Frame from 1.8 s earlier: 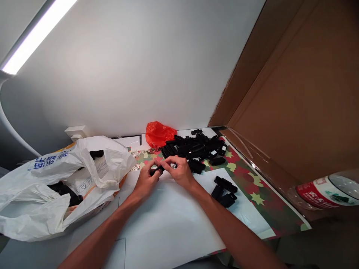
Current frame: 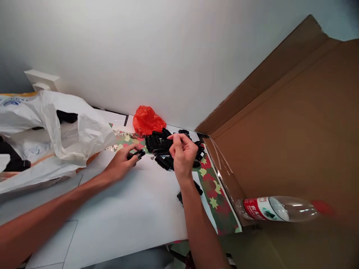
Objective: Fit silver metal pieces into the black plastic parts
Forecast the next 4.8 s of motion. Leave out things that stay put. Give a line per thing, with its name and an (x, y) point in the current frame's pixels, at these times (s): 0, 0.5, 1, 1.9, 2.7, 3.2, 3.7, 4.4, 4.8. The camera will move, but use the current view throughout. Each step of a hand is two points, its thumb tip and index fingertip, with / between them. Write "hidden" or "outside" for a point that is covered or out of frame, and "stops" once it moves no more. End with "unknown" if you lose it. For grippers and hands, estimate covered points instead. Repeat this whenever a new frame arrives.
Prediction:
black plastic part: (136, 155) (136, 156) (139, 155) (152, 167) (184, 151) (188, 148) hidden hidden hidden
black plastic part: (198, 188) (198, 188) (198, 188) (198, 188) (198, 188) (198, 188) (198, 188) (161, 175) (131, 159)
silver metal tweezers: (137, 154) (139, 157) (142, 160) (143, 170) (140, 161) (140, 161) (140, 161) (138, 162) (126, 153)
left hand: (139, 157)/(140, 156) (139, 159)/(141, 158) (143, 161)/(143, 154) (147, 169)/(149, 164) (139, 164)/(144, 164) (138, 165)/(143, 165) (139, 164)/(143, 165) (138, 163)/(143, 167) (134, 152)/(134, 162)
right hand: (175, 135)/(167, 142) (170, 168)/(164, 171) (153, 179)/(149, 175) (159, 174)/(161, 168) (187, 154)/(190, 155) (189, 148)/(190, 151) (192, 185)/(190, 178) (159, 176)/(159, 169) (137, 155)/(136, 147)

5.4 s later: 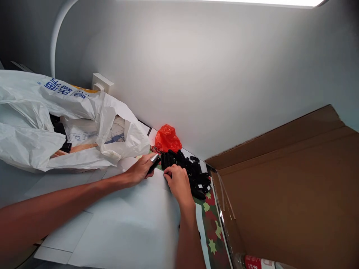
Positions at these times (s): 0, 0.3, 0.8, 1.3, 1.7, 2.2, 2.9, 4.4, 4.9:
black plastic part: (153, 165) (153, 165) (155, 166) (153, 171) (158, 169) (164, 167) (164, 167) (165, 170) (165, 171)
silver metal tweezers: (154, 158) (153, 156) (153, 157) (154, 160) (156, 163) (159, 164) (159, 165) (160, 170) (160, 171)
left hand: (161, 156)/(155, 164) (162, 153)/(152, 162) (162, 155)/(152, 165) (160, 164)/(154, 170) (159, 162)/(153, 171) (161, 165)/(157, 172) (161, 167)/(159, 173) (162, 169)/(155, 175) (162, 170)/(155, 176)

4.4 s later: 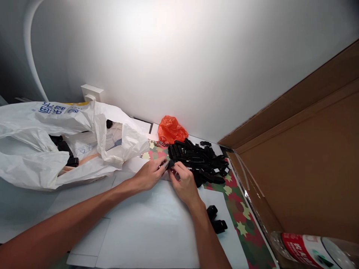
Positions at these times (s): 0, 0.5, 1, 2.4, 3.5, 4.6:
left hand: (167, 164)/(163, 171) (168, 164)/(162, 172) (168, 165)/(163, 173) (169, 166)/(164, 172) (169, 167)/(164, 173) (170, 155)/(166, 163)
right hand: (171, 170)/(168, 173) (171, 170)/(167, 174) (171, 171)/(168, 175) (171, 172)/(167, 175) (171, 172)/(167, 176) (178, 167)/(175, 161)

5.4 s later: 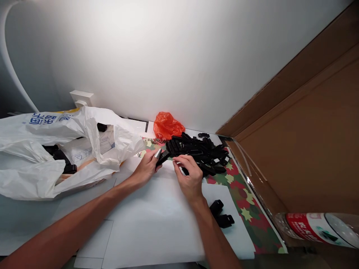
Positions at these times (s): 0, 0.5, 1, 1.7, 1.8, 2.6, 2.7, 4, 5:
black plastic part: (163, 159) (164, 156) (163, 158) (162, 157) (158, 152) (158, 152) (160, 154) (163, 164) (163, 168)
silver metal tweezers: (158, 153) (165, 164) (163, 158) (165, 162) (161, 156) (161, 158) (162, 159) hidden hidden
left hand: (164, 149)/(160, 161) (168, 161)/(169, 156) (168, 156)/(165, 161) (169, 160)/(166, 154) (166, 155)/(164, 155) (164, 157)/(166, 153) (162, 160)/(167, 153) (162, 170)/(172, 158) (162, 173)/(175, 164)

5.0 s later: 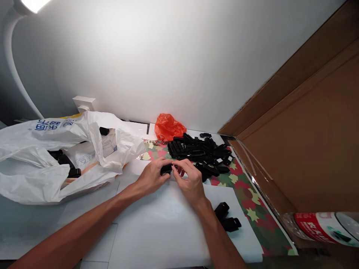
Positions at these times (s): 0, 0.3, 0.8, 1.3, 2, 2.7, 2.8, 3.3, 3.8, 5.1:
left hand: (165, 174)/(177, 166) (165, 174)/(178, 166) (168, 174)/(177, 169) (167, 177)/(174, 175) stops
right hand: (175, 166)/(171, 166) (175, 167)/(170, 165) (174, 167)/(170, 166) (174, 169)/(170, 169) (174, 169)/(170, 169) (174, 169)/(170, 170) stops

